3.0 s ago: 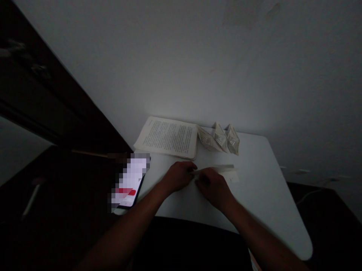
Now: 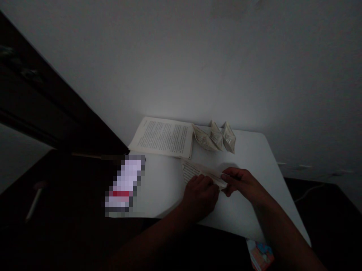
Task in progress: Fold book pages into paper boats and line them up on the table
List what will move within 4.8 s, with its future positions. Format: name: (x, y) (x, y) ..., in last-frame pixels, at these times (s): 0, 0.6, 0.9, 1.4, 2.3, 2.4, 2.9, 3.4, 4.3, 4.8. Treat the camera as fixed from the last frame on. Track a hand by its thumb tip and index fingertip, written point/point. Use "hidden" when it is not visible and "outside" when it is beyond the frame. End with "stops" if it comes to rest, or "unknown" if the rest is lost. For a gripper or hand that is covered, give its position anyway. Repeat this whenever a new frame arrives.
partly folded printed book page: (200, 175) (195, 173) (195, 172) (206, 161) (197, 162) (199, 162) (204, 162) (204, 163) (205, 163) (202, 166)
left hand: (217, 190)/(216, 192) (215, 187)/(214, 187) (215, 186)/(215, 183) (222, 196)/(219, 199) (207, 171)/(207, 186) (208, 172)/(207, 186) (211, 174)/(211, 188) (213, 177)/(211, 190) (216, 183)/(216, 183) (216, 179)/(213, 186)
right hand: (222, 176)/(221, 181) (220, 187)/(220, 177) (221, 186)/(222, 183) (230, 180)/(231, 172) (216, 189)/(214, 177) (217, 185)/(215, 178) (219, 181)/(220, 182) (219, 181)/(221, 183) (221, 182)/(231, 185) (219, 183)/(224, 175)

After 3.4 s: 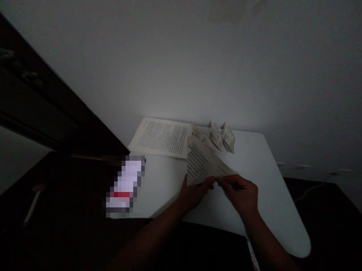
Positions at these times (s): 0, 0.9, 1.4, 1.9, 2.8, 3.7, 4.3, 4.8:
partly folded printed book page: (204, 163) (205, 163) (202, 166) (201, 165) (212, 170) (216, 170) (218, 171) (227, 171)
left hand: (213, 177)/(211, 189) (216, 182)/(216, 182) (216, 178)/(213, 186) (216, 178)/(217, 189) (217, 194)/(213, 189) (212, 194)/(216, 196) (211, 193)/(215, 195) (214, 196)/(211, 198)
right hand: (219, 181)/(221, 182) (221, 181)/(231, 184) (219, 183)/(223, 174) (221, 180)/(218, 184) (235, 174)/(225, 167) (224, 178)/(224, 170) (228, 178)/(225, 170) (222, 176)/(226, 177)

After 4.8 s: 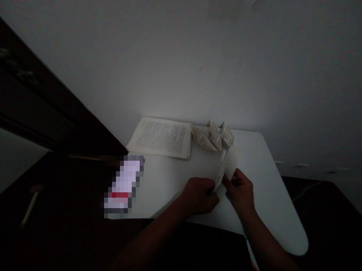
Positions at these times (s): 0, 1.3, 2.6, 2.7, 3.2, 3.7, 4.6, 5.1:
partly folded printed book page: (226, 170) (219, 183) (217, 184) (216, 184) (210, 182) (208, 182) (196, 177) (201, 179)
left hand: (213, 196)/(209, 198) (198, 199)/(197, 193) (197, 193)/(198, 190) (197, 193)/(195, 189) (188, 178)/(194, 177) (190, 177)/(196, 173) (186, 182)/(193, 174) (198, 187)/(200, 179)
right hand: (220, 176)/(225, 177) (232, 170)/(230, 169) (231, 172)/(231, 168) (230, 172)/(232, 168) (226, 171)/(232, 162) (223, 178)/(221, 171) (202, 183)/(200, 174) (205, 186)/(203, 175)

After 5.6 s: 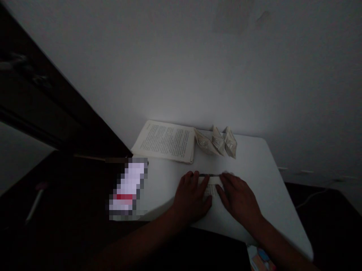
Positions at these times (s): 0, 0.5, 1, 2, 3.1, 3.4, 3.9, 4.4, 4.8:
partly folded printed book page: (212, 185) (214, 185) (215, 186) (214, 186) (202, 184) stops
left hand: (209, 197)/(208, 176) (212, 197)/(209, 174) (211, 197)/(213, 178) (212, 201)/(215, 179) (189, 182)/(191, 178) (178, 184)/(191, 176) (180, 187)/(191, 179) (187, 187)/(190, 186) (189, 184)/(188, 185)
right hand: (218, 188)/(220, 176) (228, 177)/(229, 178) (230, 180)/(231, 175) (220, 190)/(224, 177) (210, 191)/(207, 180) (211, 191)/(207, 181) (200, 193)/(201, 181) (199, 193)/(197, 186) (199, 188)/(196, 186)

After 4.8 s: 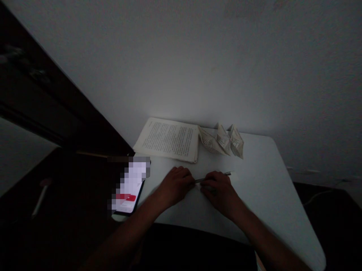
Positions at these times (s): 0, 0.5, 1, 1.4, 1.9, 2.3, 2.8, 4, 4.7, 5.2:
partly folded printed book page: (206, 184) (212, 184) (215, 186) (216, 187) (216, 187) (216, 187) (216, 187) (213, 187) (214, 189) (220, 189)
left hand: (193, 184)/(192, 185) (194, 181)/(194, 181) (199, 186)/(200, 186) (192, 179)/(194, 177) (193, 183)/(197, 177) (194, 185)/(199, 176) (195, 188)/(201, 177) (199, 180)/(200, 177) (204, 188)/(200, 176) (201, 185)/(199, 175)
right hand: (203, 188)/(201, 186) (205, 188)/(200, 181) (205, 186)/(200, 179) (206, 187)/(200, 179) (205, 186)/(200, 178) (205, 186)/(201, 176) (205, 186)/(203, 176) (215, 190)/(216, 177) (218, 189)/(217, 180) (247, 185)/(241, 177)

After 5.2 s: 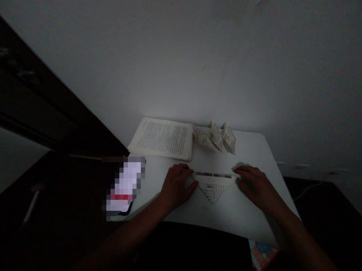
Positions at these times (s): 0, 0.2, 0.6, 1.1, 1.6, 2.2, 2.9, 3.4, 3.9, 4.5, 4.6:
partly folded printed book page: (214, 185) (211, 186) (205, 185) (198, 186) (199, 188) (201, 192) (200, 193) (198, 191) (200, 195) stops
left hand: (195, 182)/(194, 172) (195, 182)/(194, 172) (200, 181)/(196, 170) (208, 169)/(207, 175) (210, 171)/(207, 177) (209, 170)/(207, 178) (210, 173)/(208, 180) (207, 168)/(203, 175) (211, 173)/(205, 179) (209, 171)/(205, 177) (209, 171)/(205, 177)
right hand: (239, 180)/(234, 172) (233, 181)/(229, 176) (218, 180)/(216, 178) (217, 173)/(212, 170) (214, 173)/(211, 172) (214, 171)/(213, 173) (211, 172)/(212, 175) (209, 163)/(211, 175) (212, 166)/(219, 179) (211, 172)/(217, 181) (210, 173)/(218, 181)

